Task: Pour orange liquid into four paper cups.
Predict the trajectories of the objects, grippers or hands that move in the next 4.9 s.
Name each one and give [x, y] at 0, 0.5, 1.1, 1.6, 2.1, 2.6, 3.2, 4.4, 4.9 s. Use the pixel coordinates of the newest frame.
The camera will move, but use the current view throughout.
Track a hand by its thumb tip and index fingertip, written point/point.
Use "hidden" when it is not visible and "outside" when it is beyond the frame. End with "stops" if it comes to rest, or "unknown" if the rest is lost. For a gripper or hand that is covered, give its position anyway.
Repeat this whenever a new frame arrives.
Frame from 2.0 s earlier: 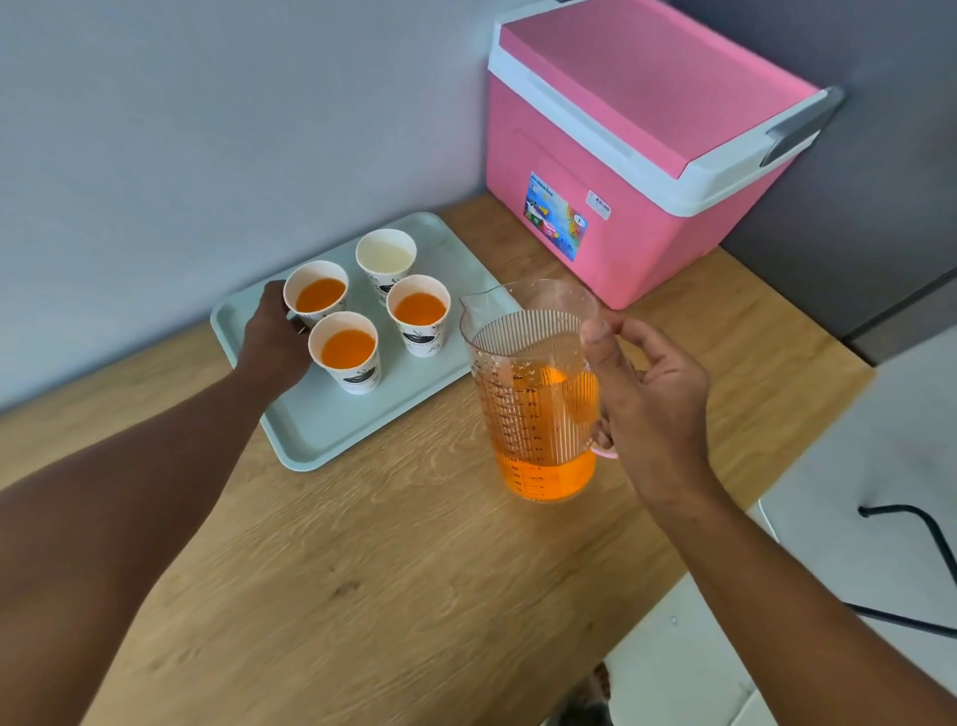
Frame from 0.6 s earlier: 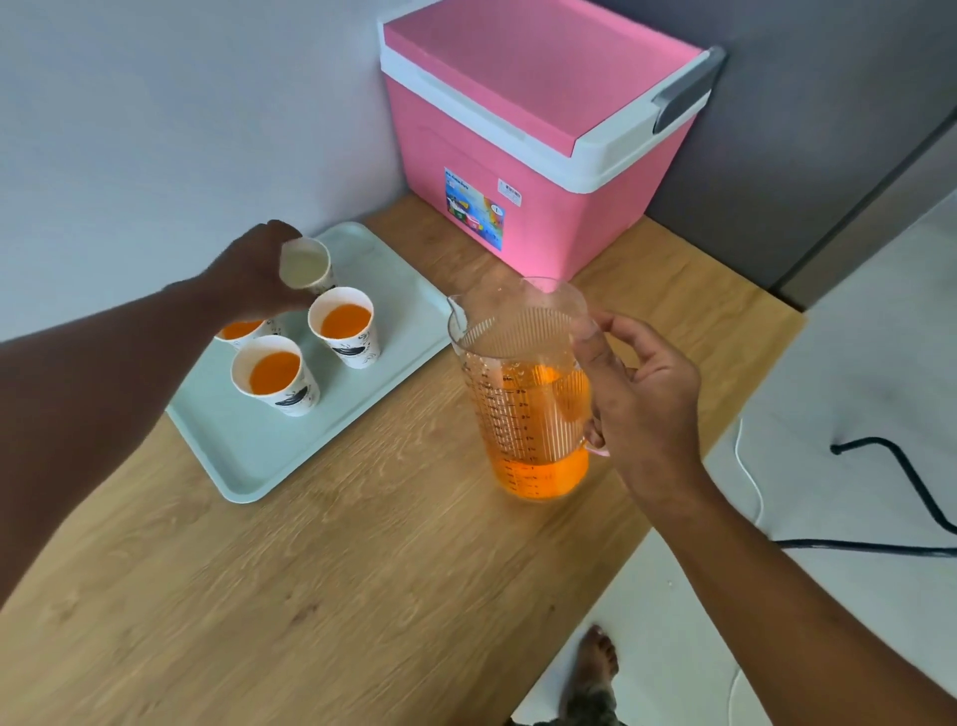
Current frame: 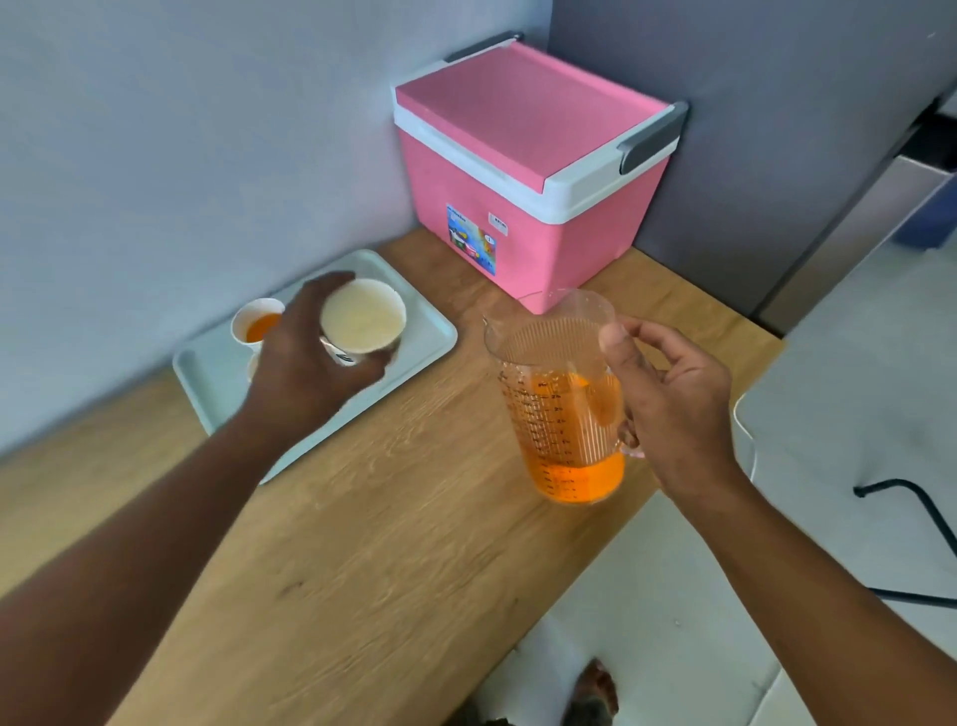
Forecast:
clear measuring pitcher: [562, 401] [654, 449] [785, 513] [861, 546] [882, 564] [804, 542] [656, 506] [455, 409] [443, 391]
white paper cup: [362, 323] [517, 403] [615, 430] [662, 453] [669, 464] [612, 462] [500, 460] [332, 372] [247, 247]
left hand: [395, 358]/[355, 282] [539, 438]/[501, 358] [639, 470]/[603, 398] [690, 487]/[657, 419] [699, 499]/[664, 431] [642, 497]/[606, 431] [527, 498]/[487, 432] [370, 383]/[315, 336] [278, 246]/[223, 214]
right hand: [611, 325]/[609, 324] [665, 361]/[663, 360] [744, 391]/[746, 383] [809, 417]/[808, 405] [812, 430]/[813, 415] [738, 422]/[743, 409] [579, 405]/[604, 379] [471, 311]/[487, 328] [472, 313]/[484, 319]

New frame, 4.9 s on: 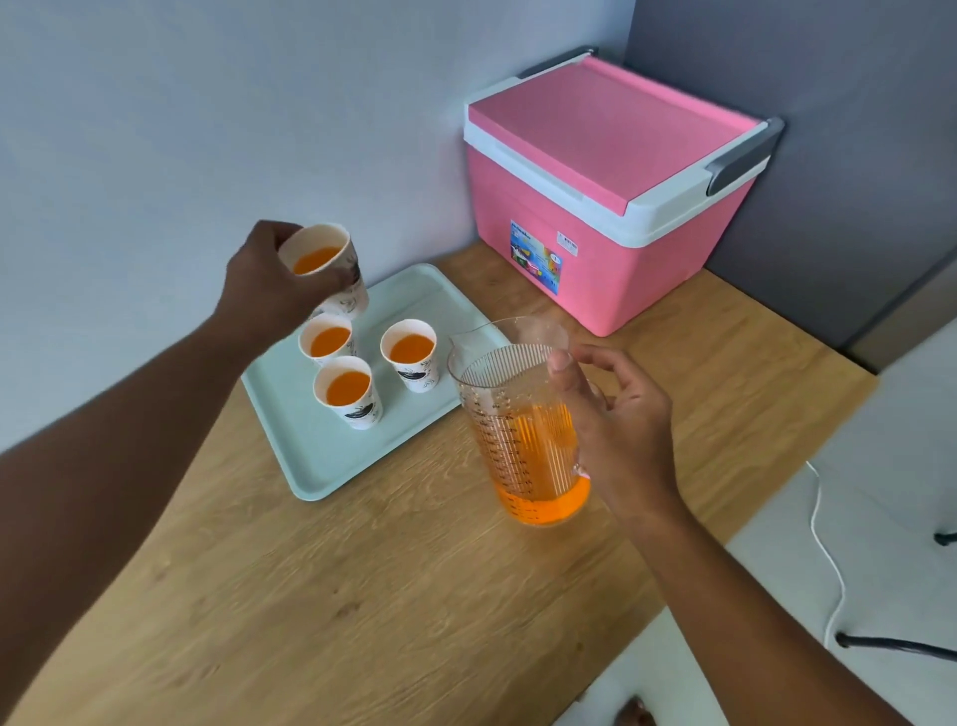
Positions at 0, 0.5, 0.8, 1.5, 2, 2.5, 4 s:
clear measuring pitcher: [523, 427] [539, 413] [541, 412] [568, 432] [719, 432] [883, 392] [770, 279]
white paper cup: [325, 266] [378, 298] [380, 310] stops
left hand: [356, 267]/[304, 233] [400, 314]/[366, 280] [399, 332]/[370, 297] [371, 322]/[348, 275] [620, 479]/[594, 414] [797, 457]/[769, 383] [725, 341]/[718, 291]
right hand: [563, 349]/[566, 351] [585, 351]/[583, 353] [587, 354]/[587, 352] [629, 369]/[623, 361] [804, 363]/[768, 353] outside/[950, 329] [849, 241]/[832, 220]

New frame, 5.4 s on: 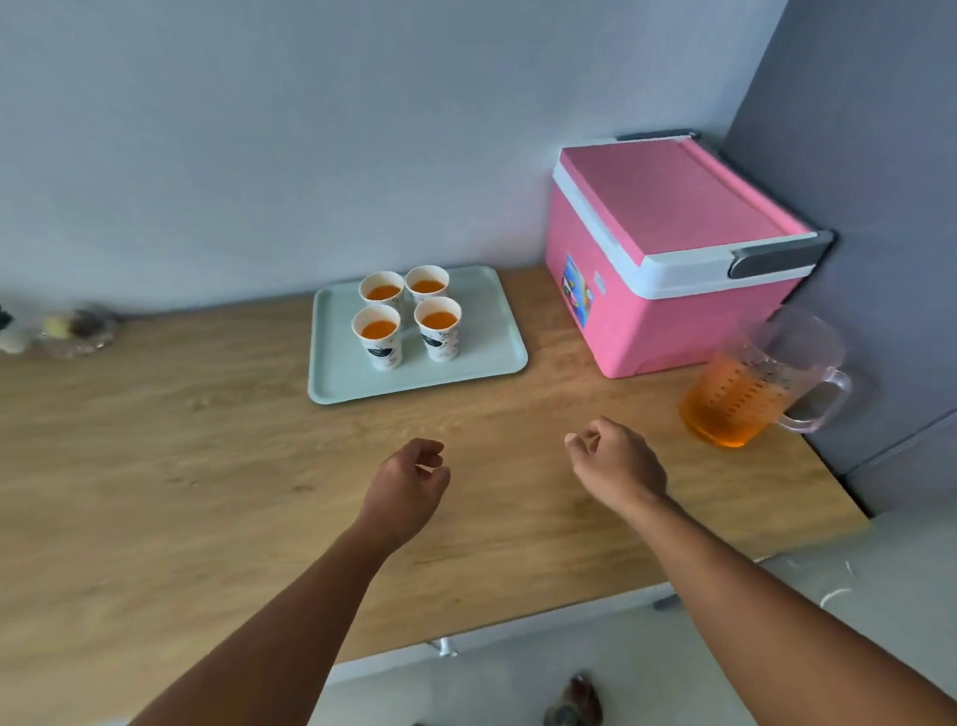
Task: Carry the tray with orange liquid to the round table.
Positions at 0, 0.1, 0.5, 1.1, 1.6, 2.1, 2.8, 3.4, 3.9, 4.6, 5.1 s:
pale green tray: [414, 334] [414, 334] [414, 334] [415, 330] [413, 330] [413, 329] [413, 329] [413, 329] [413, 329] [411, 338] [420, 365]
white paper cup: [383, 293] [383, 293] [383, 293] [383, 293] [381, 292] [381, 291] [382, 293] [382, 295] [382, 297] [382, 305] [386, 328]
white paper cup: [428, 286] [428, 286] [428, 286] [428, 286] [427, 286] [426, 285] [427, 288] [427, 289] [428, 290] [429, 299] [436, 320]
white paper cup: [380, 337] [380, 337] [380, 337] [380, 337] [378, 335] [380, 337] [388, 337] [391, 337] [391, 340] [387, 349] [393, 376]
white paper cup: [440, 328] [440, 328] [440, 328] [440, 328] [439, 328] [440, 329] [438, 332] [436, 329] [439, 332] [436, 343] [446, 367]
left hand: [444, 468]/[442, 450] [402, 473]/[401, 455] [324, 444]/[323, 430] [313, 387]/[304, 379] [317, 359]/[310, 347] [370, 362]/[356, 304] [389, 357]/[372, 301] [395, 356]/[371, 300] [330, 360]/[305, 328] [310, 366]/[312, 359] [307, 400]/[310, 392]
right hand: [571, 430]/[584, 434] [549, 437]/[561, 443] [507, 395]/[521, 404] [515, 338]/[527, 329] [502, 330]/[512, 329] [454, 346]/[465, 292] [443, 353]/[443, 284] [437, 348]/[442, 286] [487, 330]/[500, 303] [506, 345]/[507, 323] [522, 367]/[521, 341]

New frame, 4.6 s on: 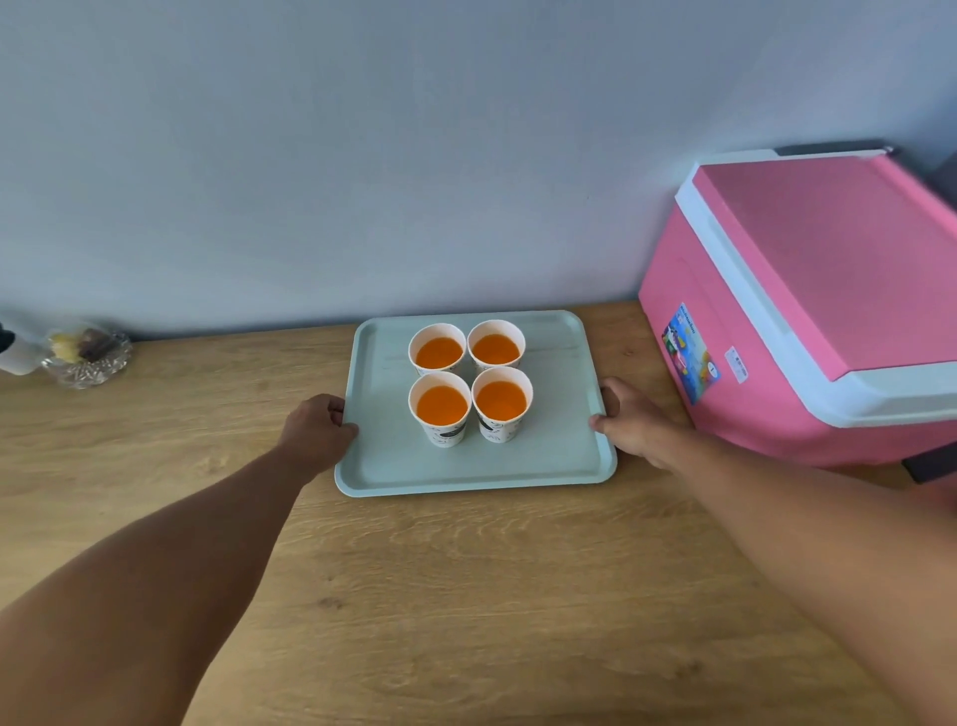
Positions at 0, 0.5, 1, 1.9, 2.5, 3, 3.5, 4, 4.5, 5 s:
pale green tray: [473, 401] [484, 446] [500, 519] outside outside hidden hidden hidden outside outside
white paper cup: [438, 352] [443, 390] [456, 451] [696, 682] outside hidden hidden hidden hidden outside
white paper cup: [496, 347] [506, 382] [524, 444] [789, 723] outside hidden hidden hidden hidden hidden
white paper cup: [441, 409] [448, 453] [461, 521] outside outside outside outside outside outside outside
white paper cup: [501, 404] [515, 445] [532, 511] outside outside hidden hidden hidden outside outside
left hand: [348, 428]/[352, 417] [343, 482]/[347, 469] [346, 554]/[351, 539] [518, 683]/[527, 665] outside outside outside outside outside outside
right hand: [591, 416]/[591, 383] [613, 456]/[611, 415] [643, 531]/[639, 482] outside outside unknown

